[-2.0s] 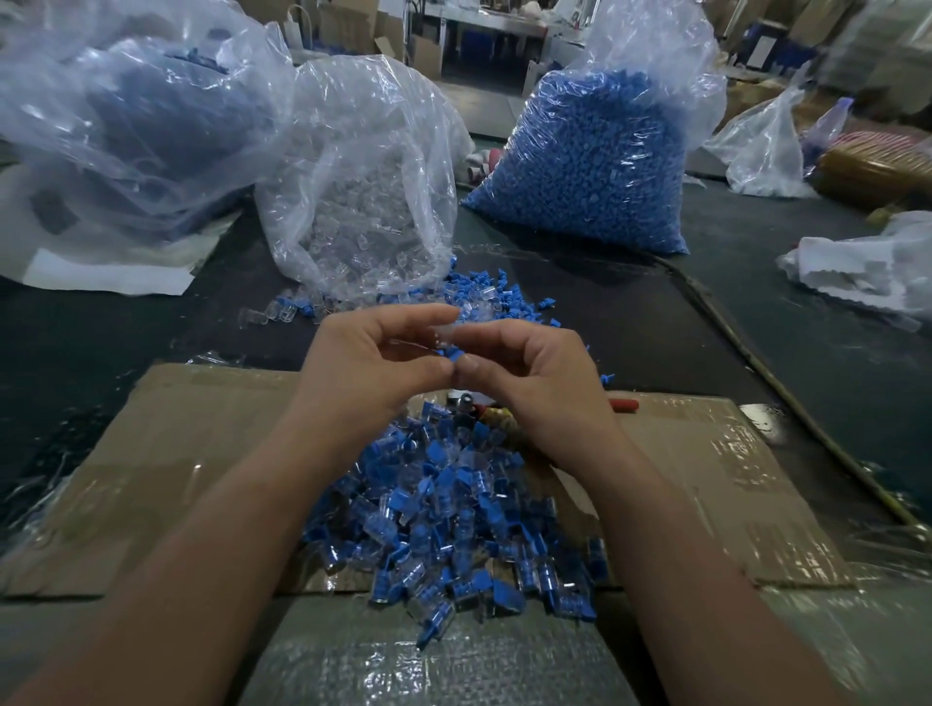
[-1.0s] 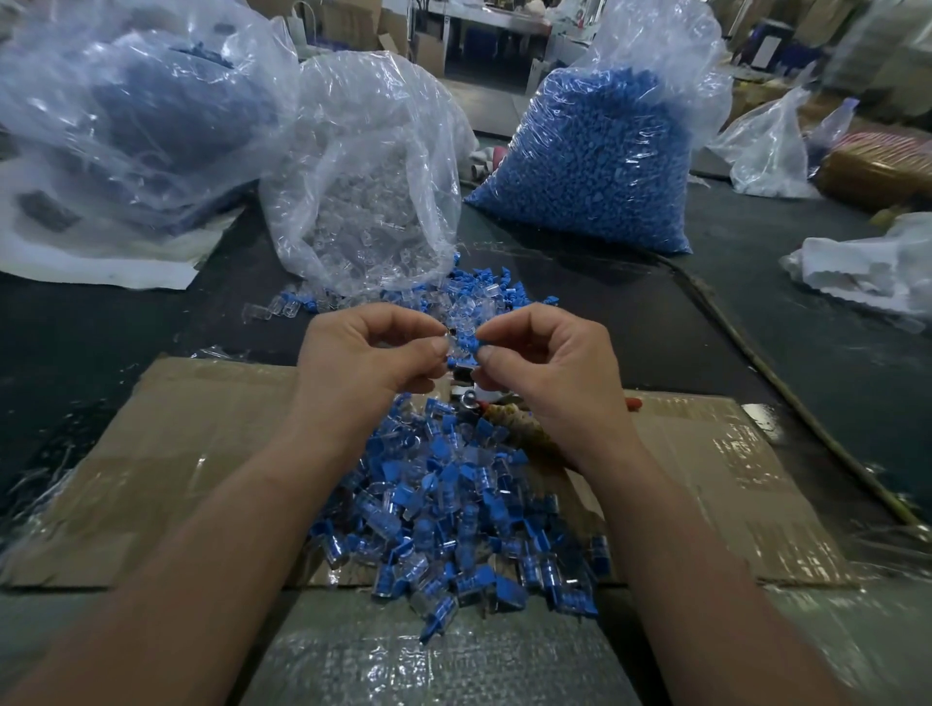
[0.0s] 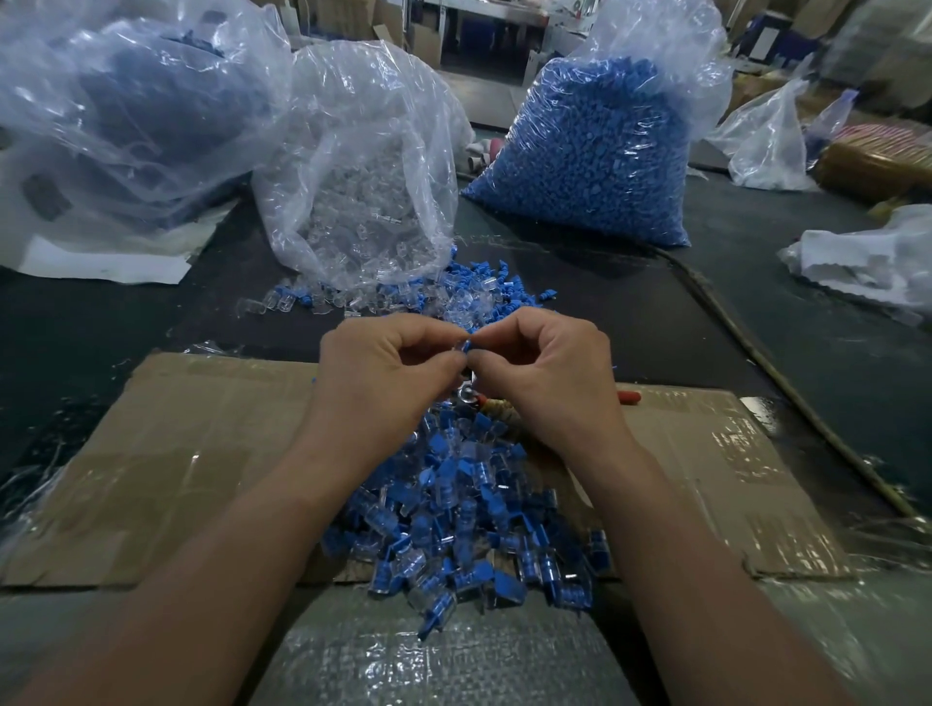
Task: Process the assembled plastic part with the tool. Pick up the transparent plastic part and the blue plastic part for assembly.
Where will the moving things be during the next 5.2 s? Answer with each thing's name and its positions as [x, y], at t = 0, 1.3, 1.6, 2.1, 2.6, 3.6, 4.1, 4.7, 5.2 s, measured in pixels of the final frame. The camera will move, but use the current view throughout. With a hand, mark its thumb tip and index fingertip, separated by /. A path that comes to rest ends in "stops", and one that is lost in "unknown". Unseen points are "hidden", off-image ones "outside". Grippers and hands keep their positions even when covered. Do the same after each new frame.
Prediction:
pliers with taped handles: [495, 405] [495, 405] [495, 405] [495, 405] [519, 410] [510, 331] [490, 343] [489, 348] [496, 363]
small blue plastic part: [466, 346] [466, 364] [461, 359] [457, 351] [433, 332] [421, 303] stops
left hand: [465, 352]/[483, 329] [460, 369]/[463, 363] [455, 366]/[458, 360] [454, 357]/[455, 352] [427, 335]/[427, 330] [414, 311]/[417, 304] [412, 305]/[415, 296] [414, 304]/[416, 300] [403, 305]/[409, 297]
right hand: [456, 355]/[460, 346] [453, 376]/[455, 338] [451, 374]/[450, 334] [469, 370]/[466, 331] [527, 465]/[515, 382] [490, 350]/[510, 340] [470, 372]/[485, 352] [471, 367]/[481, 362] [485, 393]/[490, 355]

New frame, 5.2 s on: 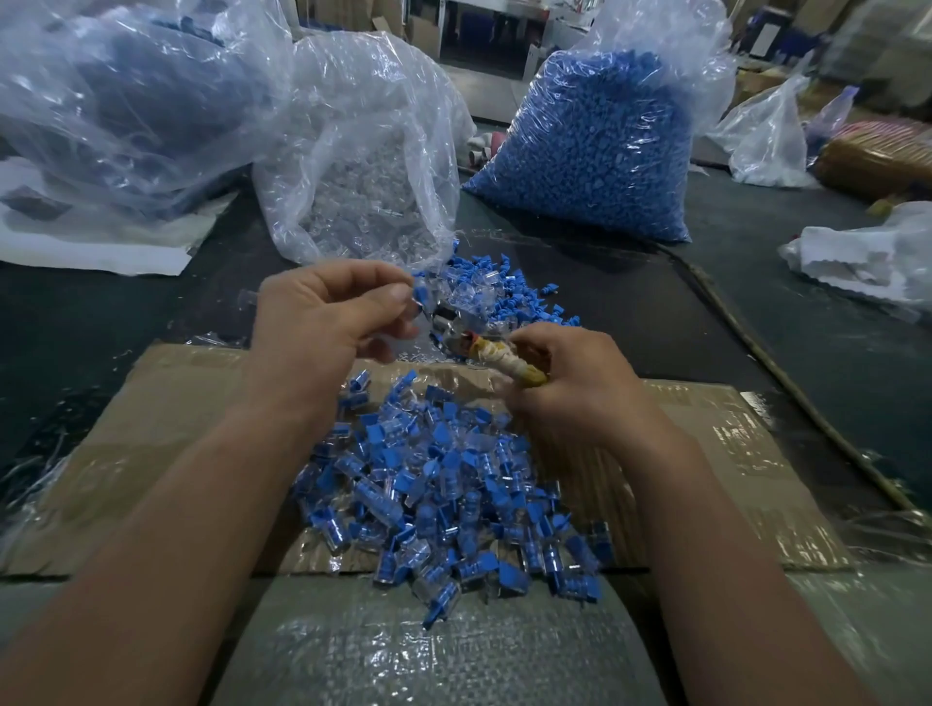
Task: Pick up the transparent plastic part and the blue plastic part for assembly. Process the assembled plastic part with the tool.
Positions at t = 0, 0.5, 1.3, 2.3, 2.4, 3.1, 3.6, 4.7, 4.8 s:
pliers with taped handles: [499, 355] [510, 383] [519, 393] [510, 400] stops
small blue plastic part: [421, 294] [495, 421] hidden hidden hidden hidden hidden hidden hidden
small transparent plastic part: hidden hidden hidden [373, 317] [376, 320] hidden hidden [445, 317] [444, 319]
left hand: [407, 296]/[413, 287] [491, 438]/[497, 422] [384, 308]/[393, 277] [369, 313]/[372, 310] [370, 317]/[374, 312] [474, 343]/[473, 330] [471, 346]/[460, 333] [453, 342]/[445, 308] [446, 339]/[442, 308]
right hand: [487, 386]/[492, 348] [500, 424]/[505, 351] [504, 427]/[502, 362] [505, 427]/[501, 359] [503, 427]/[501, 361] [448, 360]/[455, 318] [447, 354]/[443, 315] [461, 335]/[483, 331] [469, 328]/[487, 325]

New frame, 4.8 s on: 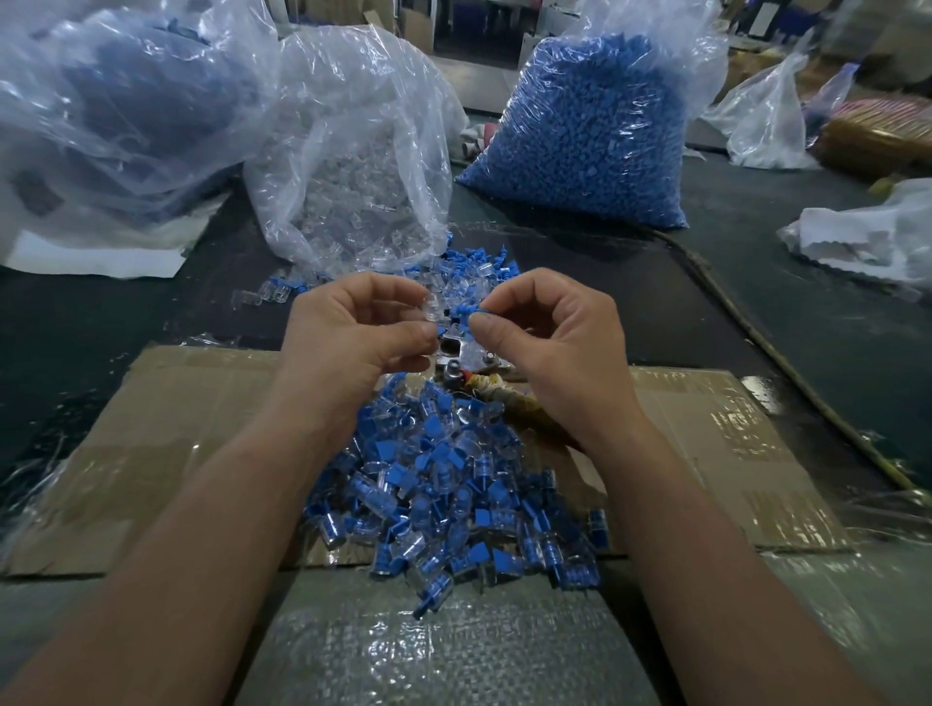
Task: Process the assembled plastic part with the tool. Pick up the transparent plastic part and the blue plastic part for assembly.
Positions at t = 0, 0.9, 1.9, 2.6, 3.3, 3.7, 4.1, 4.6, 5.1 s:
pliers with taped handles: [502, 390] [502, 390] [502, 390] [502, 390] [500, 371] [514, 311] [486, 331] [487, 336] [487, 339]
small blue plastic part: [466, 311] [458, 325] [468, 332] [438, 320] [427, 315] [418, 299] stops
left hand: [437, 332]/[431, 300] [454, 334]/[453, 323] [457, 349]/[460, 334] [433, 329]/[434, 324] [422, 323]/[425, 316] [415, 304]/[417, 299] [405, 293]/[406, 287] [407, 295]/[411, 288] [405, 300]/[409, 296]
right hand: [459, 320]/[476, 316] [445, 342]/[444, 298] [455, 345]/[454, 295] [518, 378]/[521, 344] [522, 385]/[513, 369] [499, 327]/[512, 318] [470, 353]/[483, 339] [471, 353]/[481, 348] [473, 359]/[479, 353]

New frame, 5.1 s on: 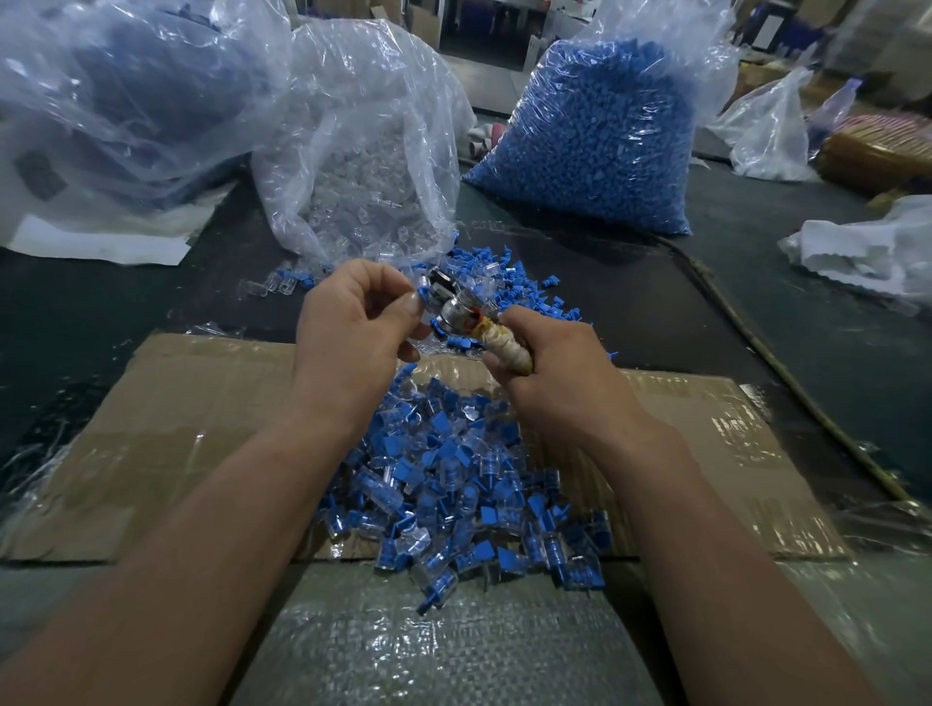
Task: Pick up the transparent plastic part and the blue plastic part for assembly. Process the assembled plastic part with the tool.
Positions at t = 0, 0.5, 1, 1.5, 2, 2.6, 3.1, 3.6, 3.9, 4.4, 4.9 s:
pliers with taped handles: [498, 338] [494, 336] [520, 334] [521, 379] [519, 391] [533, 395] stops
small blue plastic part: [424, 291] [421, 291] [391, 267] [482, 407] hidden hidden hidden hidden hidden hidden hidden
small transparent plastic part: hidden hidden hidden hidden hidden hidden hidden [405, 312] [428, 301] [433, 306] [439, 311]
left hand: [415, 296]/[420, 292] [413, 296]/[419, 290] [384, 274]/[387, 267] [485, 400]/[487, 378] [400, 287]/[399, 285] [383, 298]/[381, 279] [395, 319]/[398, 330] [402, 316]/[418, 285] [421, 300]/[437, 301] [436, 324]/[428, 337] [442, 307]/[451, 296]
right hand: [480, 358]/[487, 351] [480, 356]/[485, 347] [507, 370]/[501, 340] [503, 416]/[507, 353] [511, 432]/[499, 357] [527, 375]/[509, 355] [522, 370]/[509, 352] [525, 362]/[516, 347] [563, 322]/[558, 320] [583, 325]/[575, 326] [561, 343]/[563, 344]

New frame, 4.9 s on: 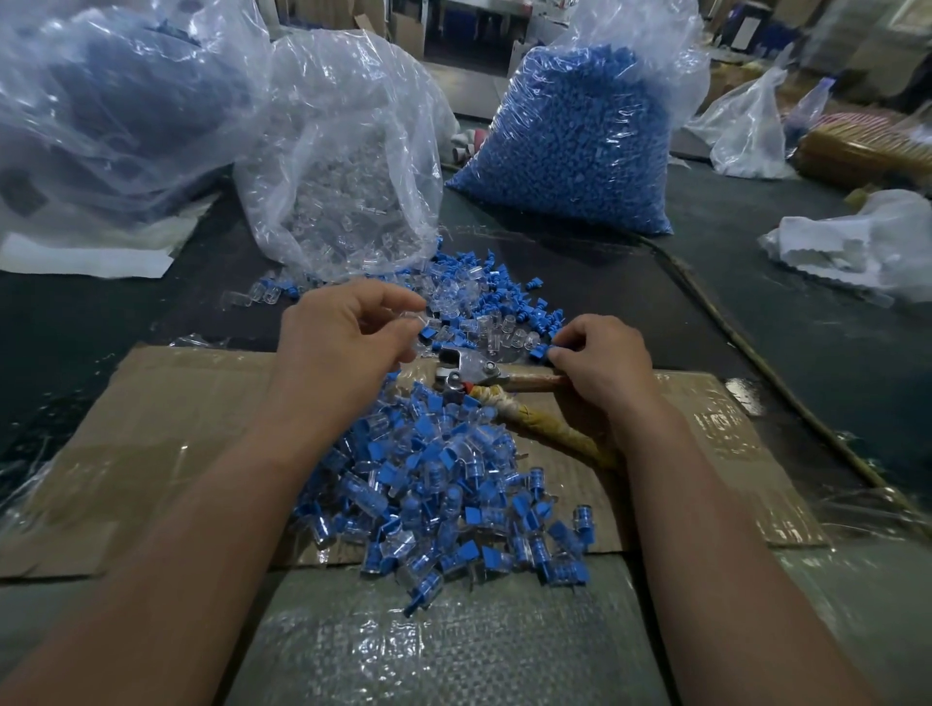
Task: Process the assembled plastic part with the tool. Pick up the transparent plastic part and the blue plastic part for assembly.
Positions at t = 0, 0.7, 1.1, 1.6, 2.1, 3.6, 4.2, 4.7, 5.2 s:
pliers with taped handles: [518, 399] [518, 399] [518, 399] [518, 399] [518, 399] [518, 399] [511, 399] [512, 340] [489, 330]
small blue plastic part: hidden [476, 309] [447, 326] [452, 327] [448, 333] [426, 323] [424, 322] [415, 310] [407, 289]
small transparent plastic part: [419, 316] [435, 324] [440, 333] [441, 328] hidden hidden hidden hidden hidden
left hand: [423, 312]/[431, 301] [441, 337]/[438, 316] [448, 340]/[449, 321] [452, 338]/[461, 313] [442, 336]/[445, 326] [421, 328]/[425, 325] [417, 327]/[420, 322] [409, 314]/[409, 308] [402, 297]/[405, 286]
right hand: [545, 344]/[547, 345] [462, 318]/[464, 304] [443, 326]/[452, 323] [440, 340]/[450, 324] [434, 357]/[440, 310] [530, 384]/[536, 352] [512, 446]/[498, 371] [532, 371]/[527, 359] [490, 368]/[488, 333]

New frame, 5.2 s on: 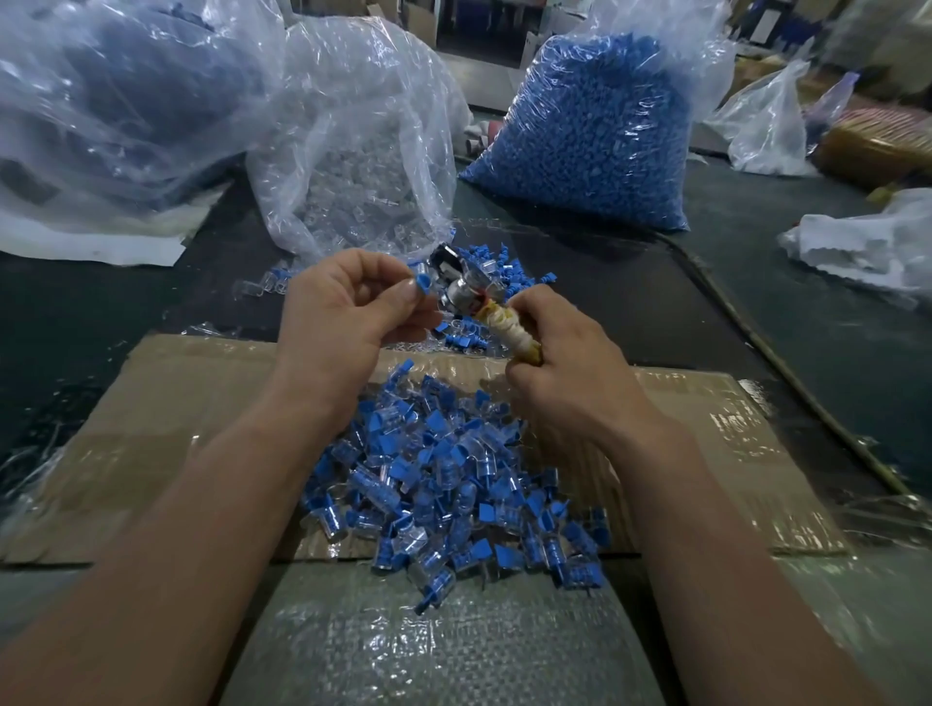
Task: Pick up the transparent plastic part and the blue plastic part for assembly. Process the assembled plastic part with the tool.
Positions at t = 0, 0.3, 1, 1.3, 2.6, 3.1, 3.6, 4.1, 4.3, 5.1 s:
pliers with taped handles: [505, 325] [497, 331] [494, 333] [492, 332] [522, 382] [524, 387] [539, 393] stops
small blue plastic part: [422, 281] [422, 282] [419, 284] [420, 283] [500, 410] hidden hidden hidden hidden hidden
small transparent plastic part: hidden hidden hidden hidden hidden hidden hidden hidden [385, 313] [420, 309]
left hand: [417, 289]/[420, 278] [418, 289]/[422, 278] [420, 288]/[423, 282] [416, 292]/[419, 283] [494, 417]/[494, 404] [379, 292]/[380, 286] [381, 296]/[400, 255] [385, 314]/[383, 305] [372, 309]/[384, 309] [430, 323]/[432, 291]
right hand: [504, 363]/[503, 328] [495, 376]/[493, 337] [502, 366]/[493, 347] [499, 371]/[485, 346] [517, 419]/[517, 343] [524, 374]/[520, 351] [570, 323]/[565, 330] [579, 318]/[576, 326] [584, 318]/[580, 324] [583, 327]/[577, 328]

